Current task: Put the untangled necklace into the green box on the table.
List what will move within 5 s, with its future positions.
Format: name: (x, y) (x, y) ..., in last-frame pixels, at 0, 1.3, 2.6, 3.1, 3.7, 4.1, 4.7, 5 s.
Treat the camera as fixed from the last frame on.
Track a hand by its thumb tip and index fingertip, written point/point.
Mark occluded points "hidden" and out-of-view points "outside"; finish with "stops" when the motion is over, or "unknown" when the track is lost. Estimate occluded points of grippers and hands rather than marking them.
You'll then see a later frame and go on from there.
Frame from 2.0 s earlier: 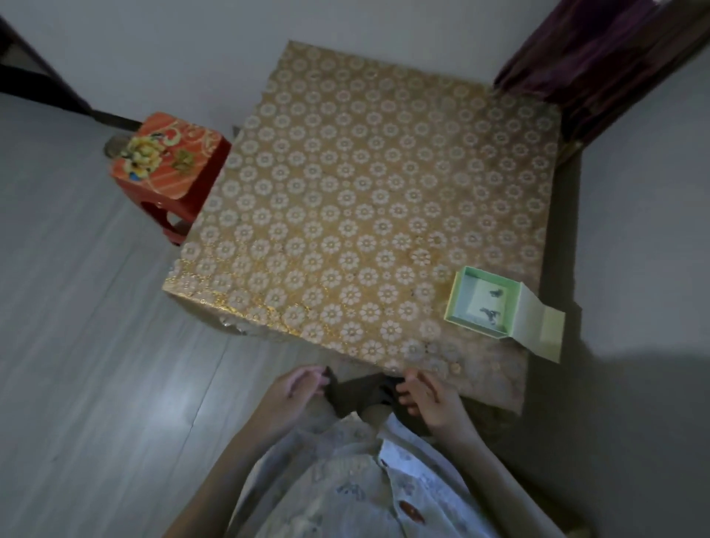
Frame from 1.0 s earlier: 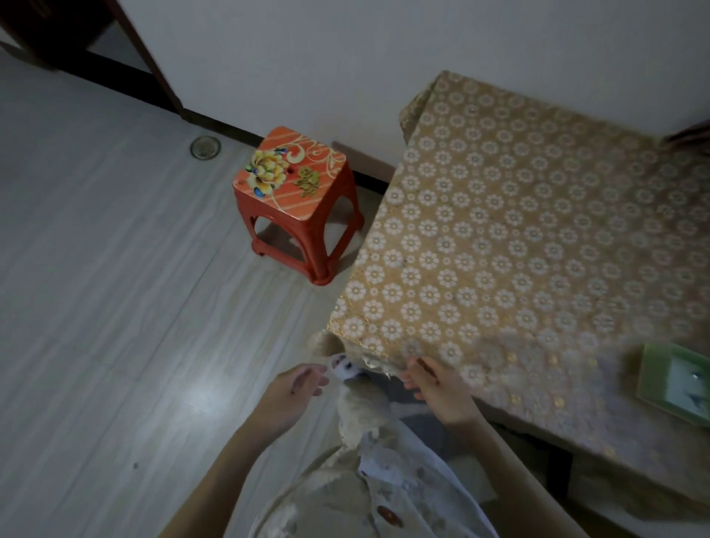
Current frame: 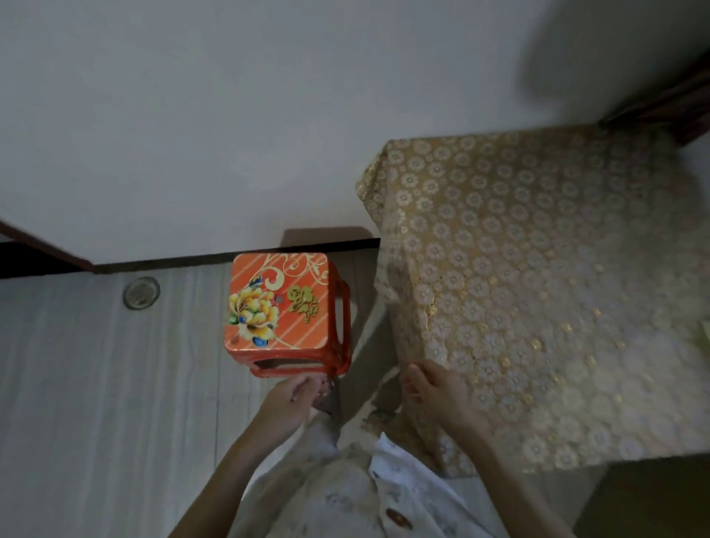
small dark metal necklace: hidden (441, 155) (499, 111) (579, 137) (507, 154) (509, 149) (507, 186) hidden
left hand: (319, 374)/(331, 379) (422, 153)/(421, 164) (480, 146)/(486, 145) (467, 136)/(474, 140) (552, 71)/(559, 72) (570, 59)/(582, 59) (538, 163)/(550, 166) (523, 256)/(537, 263)
right hand: (410, 366)/(401, 375) (451, 165)/(447, 163) (501, 113)/(495, 110) (578, 142)/(576, 134) (514, 148)/(502, 139) (518, 142)/(502, 133) (519, 173)/(510, 162) (504, 308)/(483, 307)

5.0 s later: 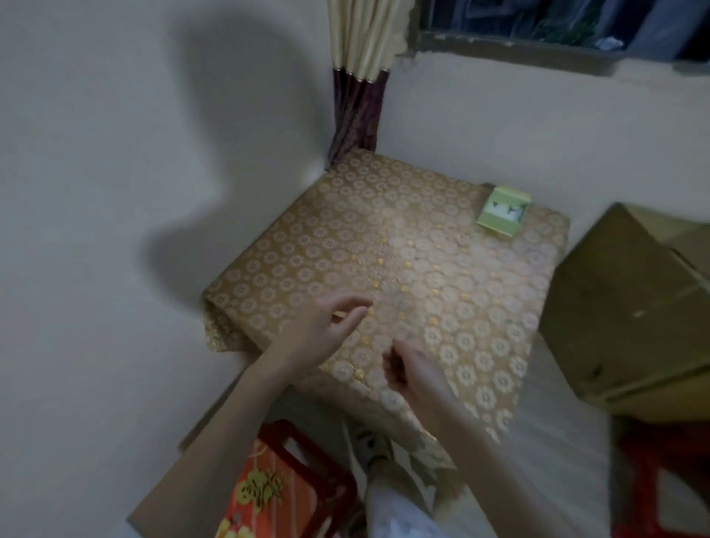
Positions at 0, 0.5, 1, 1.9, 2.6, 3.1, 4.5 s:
left hand: (367, 308)/(378, 302) (459, 487)/(471, 489) (655, 476)/(669, 482) (651, 277)/(653, 284) (619, 218)/(626, 217) (548, 213)/(555, 212) (501, 202)/(502, 199)
right hand: (393, 340)/(383, 356) outside outside outside (670, 208)/(669, 217) (586, 196)/(579, 202) (530, 196)/(528, 205)

